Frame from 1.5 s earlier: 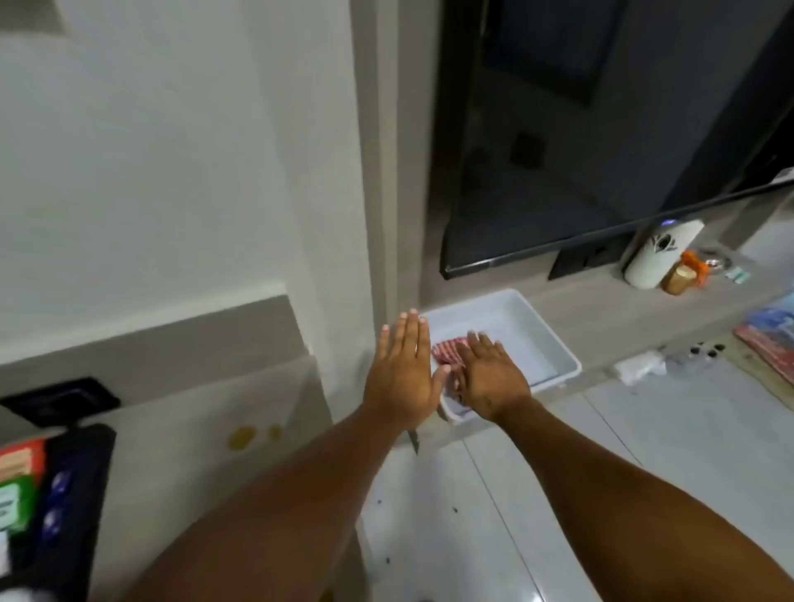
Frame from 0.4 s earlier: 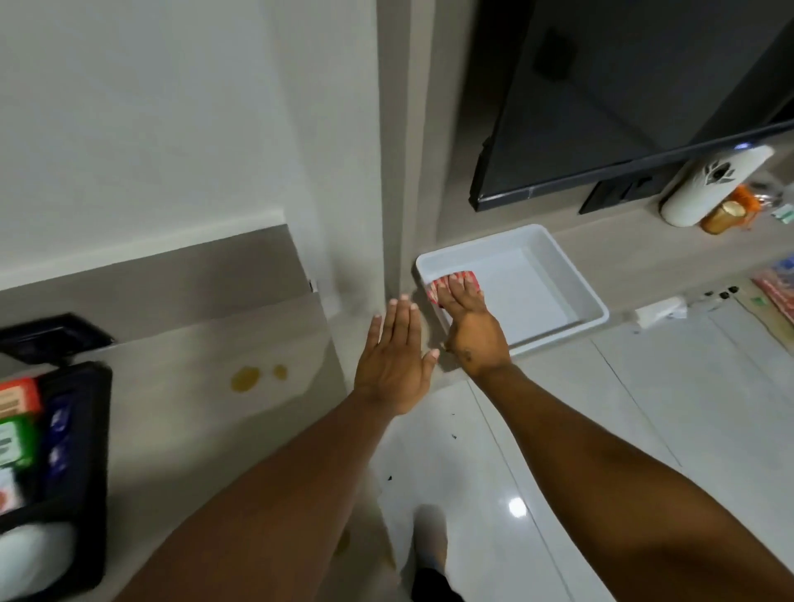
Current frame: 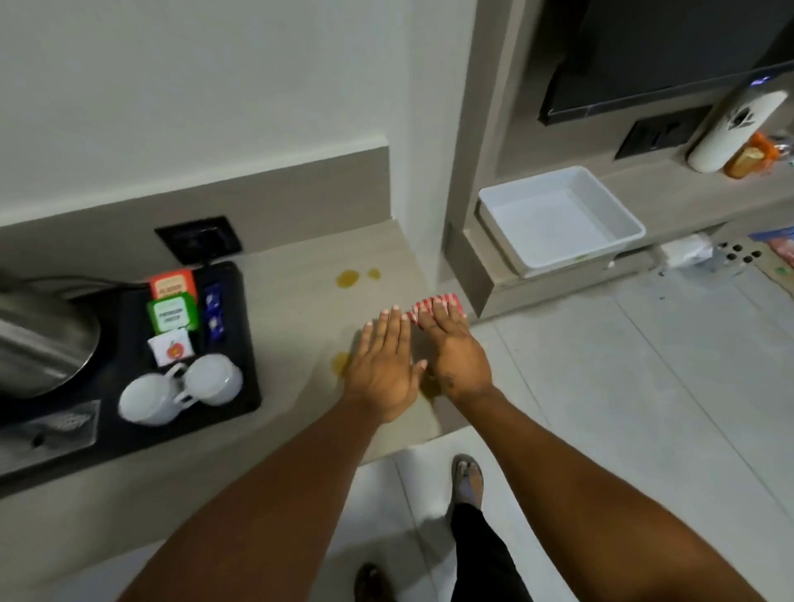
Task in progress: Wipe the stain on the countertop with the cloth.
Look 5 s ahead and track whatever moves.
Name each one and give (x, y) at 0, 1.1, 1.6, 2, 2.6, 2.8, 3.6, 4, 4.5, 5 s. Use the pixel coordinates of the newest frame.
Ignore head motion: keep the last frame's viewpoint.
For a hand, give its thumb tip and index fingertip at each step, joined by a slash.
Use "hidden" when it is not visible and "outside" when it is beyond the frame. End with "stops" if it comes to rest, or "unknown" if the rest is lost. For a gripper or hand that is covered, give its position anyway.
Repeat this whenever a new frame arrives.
red and white checked cloth: (438, 310) (445, 368) (442, 353) (415, 294) (362, 250) (371, 245) (284, 290) (314, 256) (368, 266) (396, 305)
left hand: (421, 359)/(400, 314) (339, 434)/(302, 391) (338, 434)/(300, 389) (338, 433)/(301, 389) (341, 436)/(302, 389) (341, 436)/(301, 389) (343, 437)/(299, 387) stops
right hand: (426, 348)/(421, 302) (444, 380)/(449, 353) (426, 368)/(436, 342) (408, 310)/(408, 286) (362, 273)/(351, 252) (368, 258)/(363, 244) (279, 312)/(276, 291) (305, 273)/(306, 255) (359, 283)/(357, 264) (392, 331)/(387, 305)

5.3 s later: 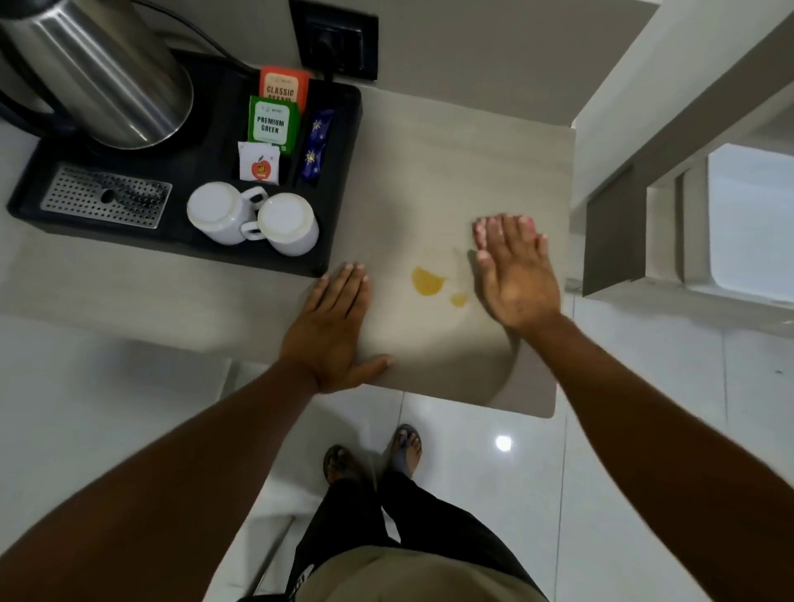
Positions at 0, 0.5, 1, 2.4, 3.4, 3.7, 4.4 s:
red and white checked cloth: (505, 233) (447, 232) (414, 240) (445, 282) (519, 317) (522, 251) (510, 133)
left hand: (388, 356)/(363, 278) (386, 354)/(347, 278) stops
right hand: (485, 256)/(493, 223) (436, 256)/(438, 223) (409, 267)/(401, 231) (449, 314)/(431, 280) (507, 351)/(509, 307) (505, 275)/(517, 236) (487, 147)/(503, 125)

